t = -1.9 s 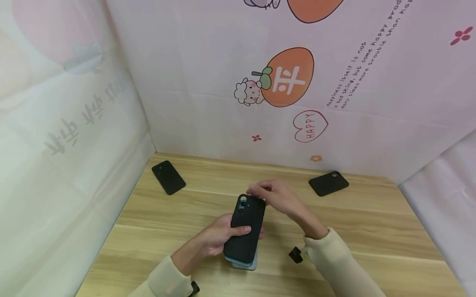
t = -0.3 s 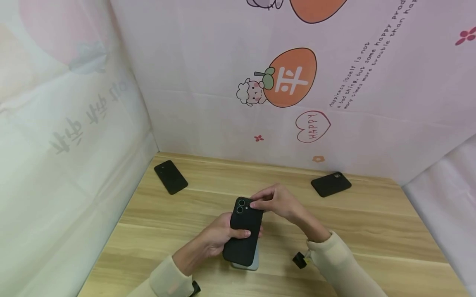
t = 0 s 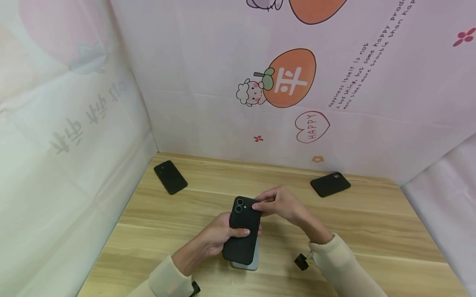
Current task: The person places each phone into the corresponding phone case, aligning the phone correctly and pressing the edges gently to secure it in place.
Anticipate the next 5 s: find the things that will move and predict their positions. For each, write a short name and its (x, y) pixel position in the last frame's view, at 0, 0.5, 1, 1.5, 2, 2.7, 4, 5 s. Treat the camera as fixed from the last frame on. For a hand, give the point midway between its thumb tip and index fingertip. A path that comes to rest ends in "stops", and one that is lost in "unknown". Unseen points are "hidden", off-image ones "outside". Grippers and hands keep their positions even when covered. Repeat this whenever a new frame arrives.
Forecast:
teal phone in black case: (242, 230) (244, 231) (248, 231) (244, 222) (242, 215) (251, 238) (247, 215) (239, 207)
left hand: (259, 223) (261, 223) (253, 219) (248, 212) (244, 206) (248, 221) (238, 205) (230, 199)
right hand: (258, 206) (259, 206) (263, 205) (259, 208) (254, 221) (267, 236) (271, 209) (264, 219)

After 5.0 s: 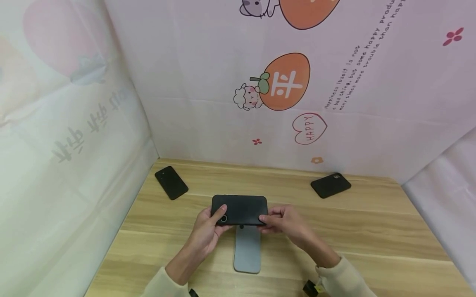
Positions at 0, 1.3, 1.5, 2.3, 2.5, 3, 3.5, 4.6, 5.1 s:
teal phone in black case: (239, 210) (240, 210) (241, 214) (249, 243) (246, 242) (229, 228) (217, 234) (214, 238) (214, 238)
left hand: (231, 202) (232, 202) (233, 205) (247, 225) (243, 224) (221, 223) (211, 228) stops
right hand: (264, 221) (265, 223) (266, 218) (257, 231) (254, 230) (242, 223) (231, 232) (228, 236) (227, 235)

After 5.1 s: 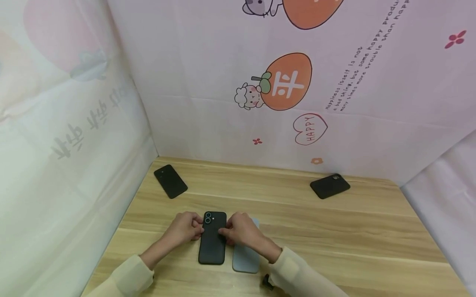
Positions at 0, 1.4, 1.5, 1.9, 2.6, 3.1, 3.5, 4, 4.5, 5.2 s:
dark gray phone: (170, 181) (170, 181) (170, 181) (170, 181) (169, 182) (164, 184) (165, 185) (163, 185) (168, 185) (187, 185)
black phone case: (329, 186) (329, 186) (329, 186) (329, 186) (331, 187) (336, 192) (340, 193) (339, 191) (340, 192) (331, 193)
left hand: (207, 228) (171, 190) (172, 190) (175, 186) (173, 180) (169, 183) (167, 181) (166, 180) (173, 180) (193, 179)
right hand: (226, 235) (337, 190) (339, 191) (337, 189) (337, 186) (342, 190) (345, 192) (345, 191) (344, 191) (334, 193)

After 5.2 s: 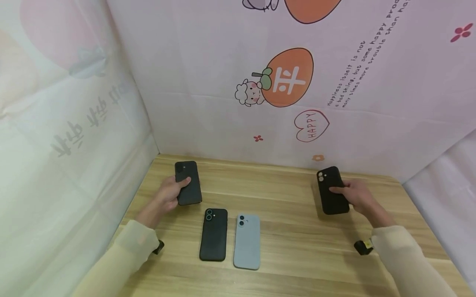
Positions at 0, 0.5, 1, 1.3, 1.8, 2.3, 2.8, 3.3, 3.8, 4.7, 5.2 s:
dark gray phone: (188, 182) (206, 194) (228, 202) (235, 205) (238, 208) (242, 213) hidden hidden hidden hidden hidden
black phone case: (332, 191) (311, 193) (287, 200) (277, 202) (259, 202) (245, 204) (241, 207) (240, 207) (244, 213) stops
left hand: (194, 176) (212, 186) (237, 194) (243, 197) (246, 193) (248, 194) (247, 196) (246, 197) (250, 202) (255, 207) (252, 205)
right hand: (335, 190) (313, 190) (290, 197) (278, 199) (261, 200) (248, 200) (250, 200) (258, 196) (255, 181) (247, 186) (252, 187)

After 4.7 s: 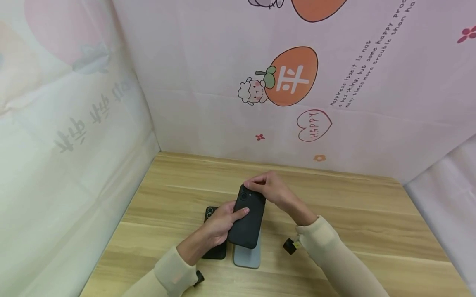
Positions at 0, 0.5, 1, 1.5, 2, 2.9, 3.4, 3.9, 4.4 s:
black phone case: (247, 216) (245, 213) (244, 211) (244, 213) (246, 213) (240, 200) (241, 202) (244, 210) (245, 215)
right hand: (249, 185) (253, 186) (259, 189) (259, 189) (261, 189) (253, 208) (254, 215) (258, 221) (261, 219)

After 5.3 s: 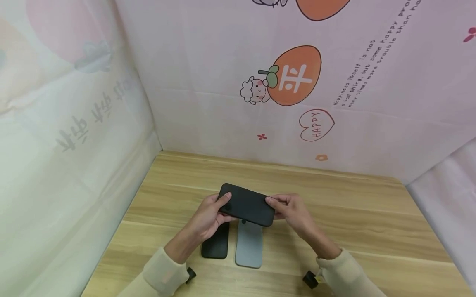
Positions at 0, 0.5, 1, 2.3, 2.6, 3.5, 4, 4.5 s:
black phone case: (247, 205) (249, 207) (244, 197) (244, 200) (249, 215) (261, 217) (278, 235) (283, 243)
left hand: (238, 193) (241, 198) (236, 191) (236, 191) (243, 201) (259, 216) (275, 233) (279, 242)
right hand: (270, 201) (272, 202) (270, 206) (267, 208) (267, 210) (273, 219) (289, 238) (295, 248)

